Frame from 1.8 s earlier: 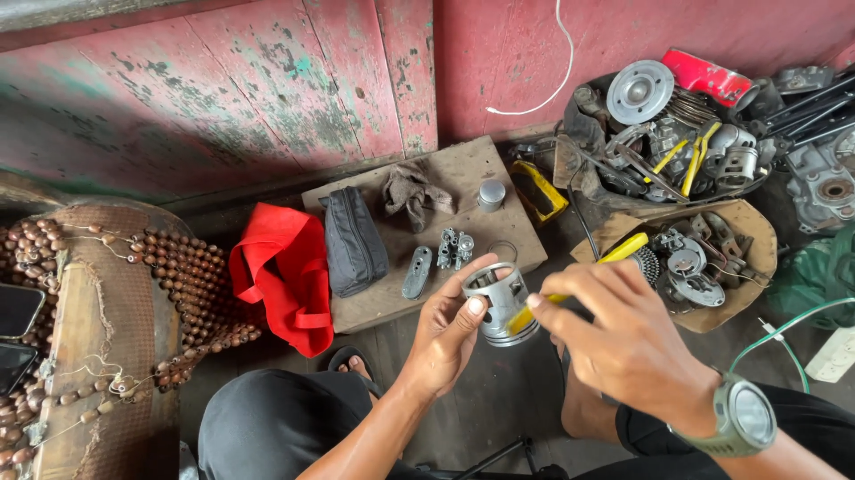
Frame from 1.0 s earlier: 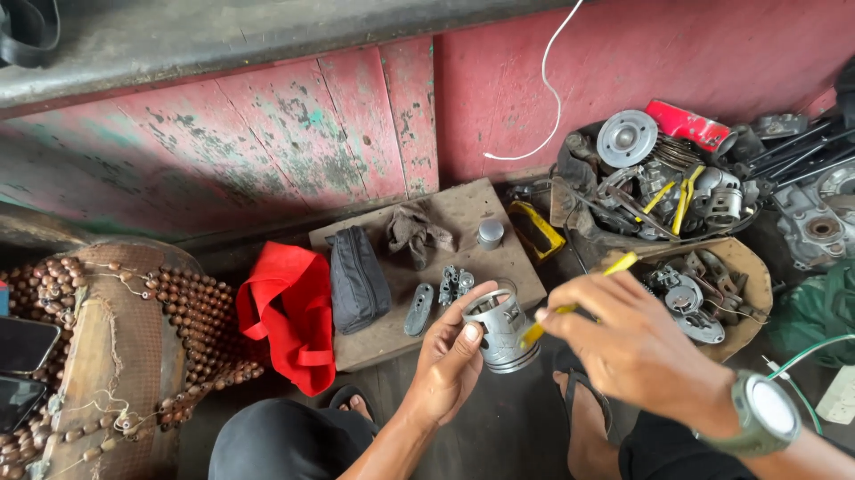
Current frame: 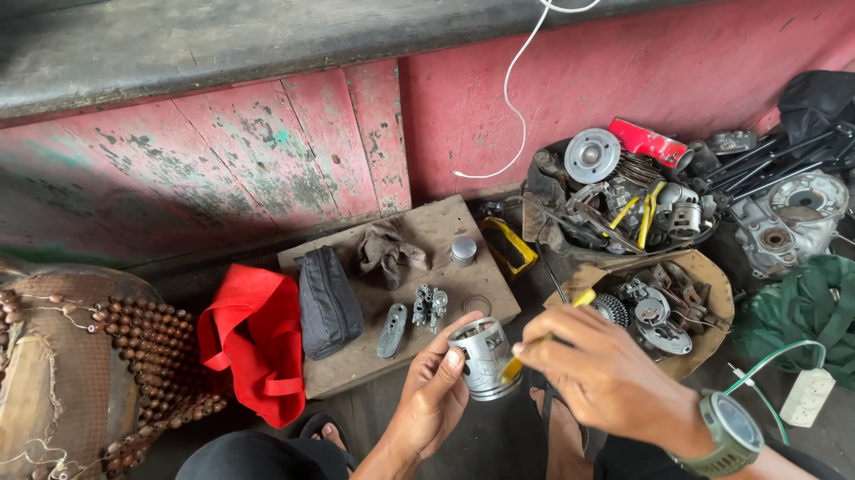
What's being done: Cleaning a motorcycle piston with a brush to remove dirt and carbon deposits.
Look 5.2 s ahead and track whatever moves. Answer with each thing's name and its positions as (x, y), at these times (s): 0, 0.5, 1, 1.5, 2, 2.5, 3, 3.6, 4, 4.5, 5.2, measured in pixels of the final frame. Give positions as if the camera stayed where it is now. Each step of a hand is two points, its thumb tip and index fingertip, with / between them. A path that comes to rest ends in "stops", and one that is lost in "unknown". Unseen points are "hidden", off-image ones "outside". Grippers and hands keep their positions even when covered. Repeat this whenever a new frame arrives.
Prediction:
yellow-handled wire brush: (548, 336) (557, 331) (552, 337) (558, 325) (552, 338) (551, 333) (551, 338) (557, 326) (550, 334) (553, 330) (563, 320)
left hand: (459, 354)/(481, 316) (454, 350)/(481, 316) (456, 345)/(485, 321) (462, 345)/(501, 343) (465, 350)/(495, 330) (462, 348)/(501, 339) (459, 349)/(498, 331) (457, 347)/(489, 333) (473, 353)/(496, 341) (467, 354)/(485, 336) (462, 353)/(468, 345)
right hand: (537, 357)/(523, 359) (547, 348)/(534, 350) (541, 359)/(526, 360) (549, 340)/(535, 343) (545, 356)/(529, 359) (541, 350)/(529, 353) (544, 354)/(530, 357) (546, 346)/(535, 348) (539, 353)/(527, 354) (546, 351)/(526, 353) (550, 339)/(534, 342)

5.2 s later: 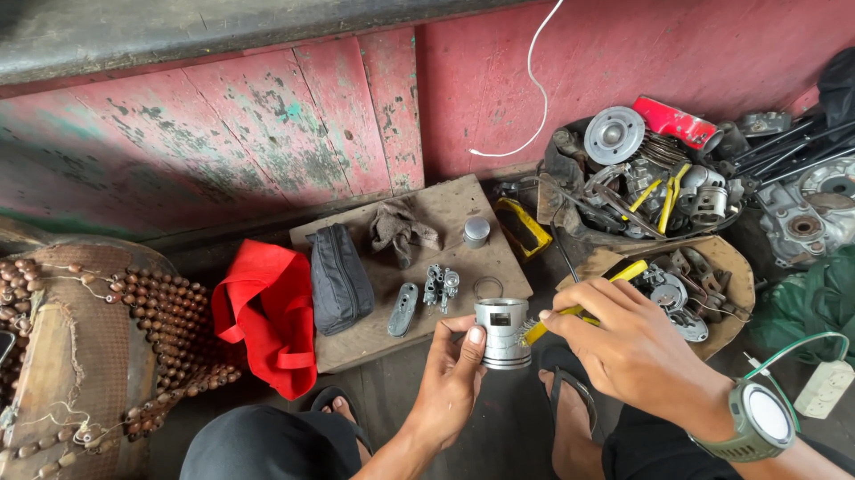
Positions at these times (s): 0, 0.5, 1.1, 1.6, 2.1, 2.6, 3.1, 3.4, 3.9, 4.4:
silver piston with rectangular ports: (504, 333) (499, 328) (497, 325) (500, 325) (499, 325) (498, 326) (495, 321) stops
yellow-handled wire brush: (583, 304) (570, 318) (574, 315) (585, 303) (575, 317) (580, 305) (578, 327) (574, 317) (572, 327) (573, 347)
left hand: (476, 334)/(481, 326) (469, 328)/(479, 316) (479, 335)/(486, 311) (474, 332)/(478, 325) (473, 332)/(483, 323) (469, 330)/(480, 322) (468, 329)/(477, 317) (461, 327)/(471, 315) (465, 327)/(473, 309) (473, 338)/(471, 293)
right hand: (568, 323)/(552, 325) (555, 345)/(537, 342) (559, 340)/(542, 337) (570, 324)/(549, 319) (564, 338)/(542, 337) (566, 324)/(551, 319) (556, 338)/(548, 328) (558, 327)/(556, 325) (556, 331)/(551, 328) (551, 346)/(553, 345)

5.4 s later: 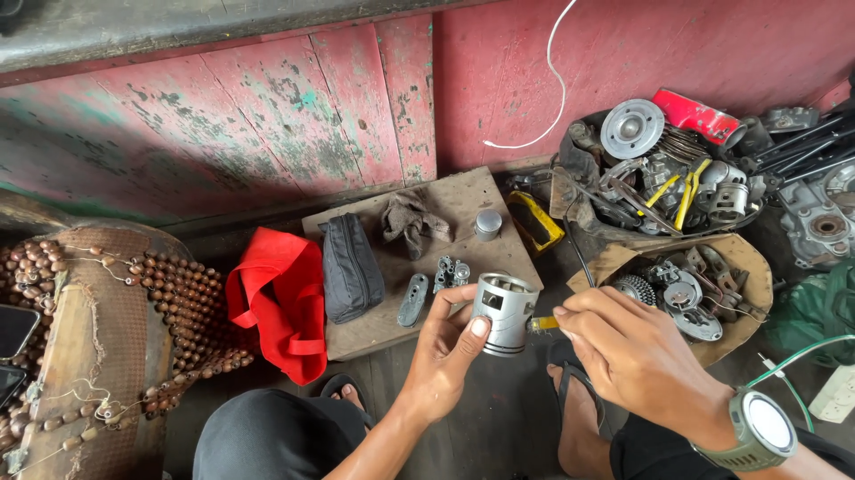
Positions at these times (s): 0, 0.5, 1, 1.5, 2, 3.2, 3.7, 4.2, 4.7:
silver piston with rectangular ports: (504, 315) (503, 312) (503, 312) (499, 315) (496, 326) (479, 321) (484, 316) (501, 305) (506, 290)
yellow-handled wire brush: (588, 323) (587, 345) (591, 347) (585, 352) (577, 344) (572, 347) (571, 342) (587, 314) (589, 321)
left hand: (482, 323)/(486, 295) (498, 340)/(484, 278) (496, 340)/(491, 279) (491, 341)/(489, 284) (473, 340)/(492, 303) (471, 350)/(462, 292) (477, 341)/(469, 285) (487, 317)/(497, 283) (506, 321)/(488, 262)
right hand: (567, 328)/(564, 321) (560, 339)/(563, 334) (570, 339)/(575, 342) (564, 347)/(575, 352) (564, 352)/(564, 342) (550, 350)/(549, 349) (552, 343)/(552, 340) (570, 324)/(570, 318) (574, 319)/(576, 319)

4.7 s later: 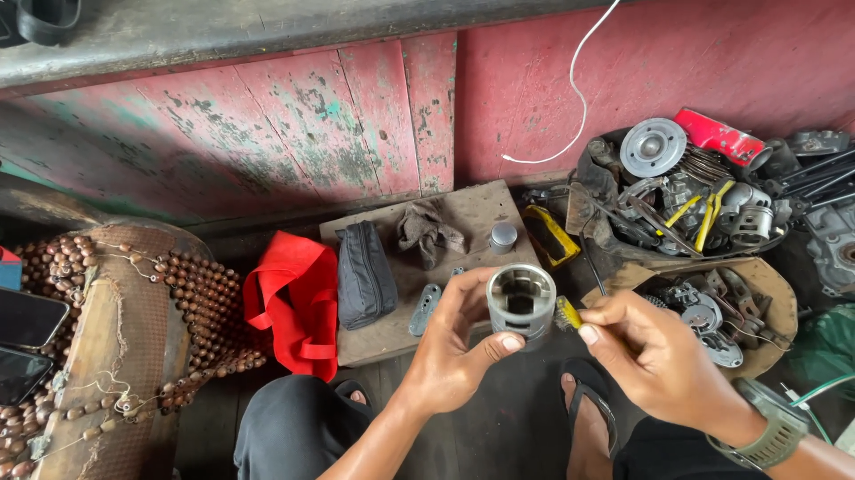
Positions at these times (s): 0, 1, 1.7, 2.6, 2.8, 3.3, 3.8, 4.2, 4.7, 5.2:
silver piston with rectangular ports: (521, 305) (522, 327) (520, 332) (524, 337) (523, 323) (523, 330) (523, 323) (524, 324) (522, 336) (526, 338)
yellow-handled wire brush: (604, 340) (609, 341) (610, 347) (617, 327) (617, 336) (615, 342) (595, 381) (602, 385) (612, 364) (613, 351)
left hand: (520, 337)/(504, 276) (509, 337)/(516, 300) (503, 337)/(517, 305) (508, 341)/(519, 310) (518, 356)/(505, 293) (516, 354)/(507, 295) (520, 358)/(507, 293) (521, 359)/(508, 295) (514, 349)/(514, 300) (518, 353)/(516, 303)
right hand: (589, 337)/(591, 337) (588, 349)/(592, 346) (587, 355)/(591, 353) (596, 343)/(591, 335) (597, 343)/(595, 337) (591, 351)/(591, 343) (582, 361)/(589, 368) (581, 364)/(591, 372) (582, 364)/(589, 360) (589, 358)/(598, 352)

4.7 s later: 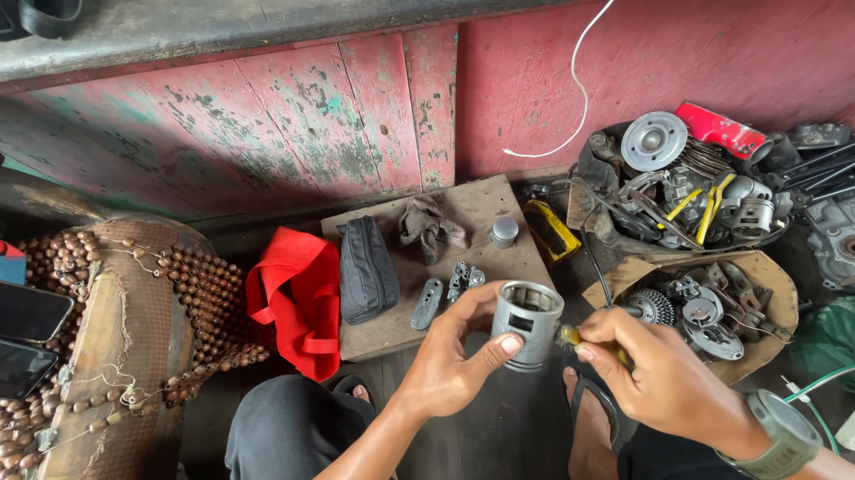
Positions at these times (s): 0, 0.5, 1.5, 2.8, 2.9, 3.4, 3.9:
yellow-handled wire brush: (615, 353) (617, 341) (617, 349) (607, 372) (618, 360) (614, 352) (618, 349)
left hand: (518, 337)/(518, 291) (522, 341)/(520, 292) (519, 343)/(517, 294) (527, 354)/(516, 287) (523, 346)/(520, 292) stops

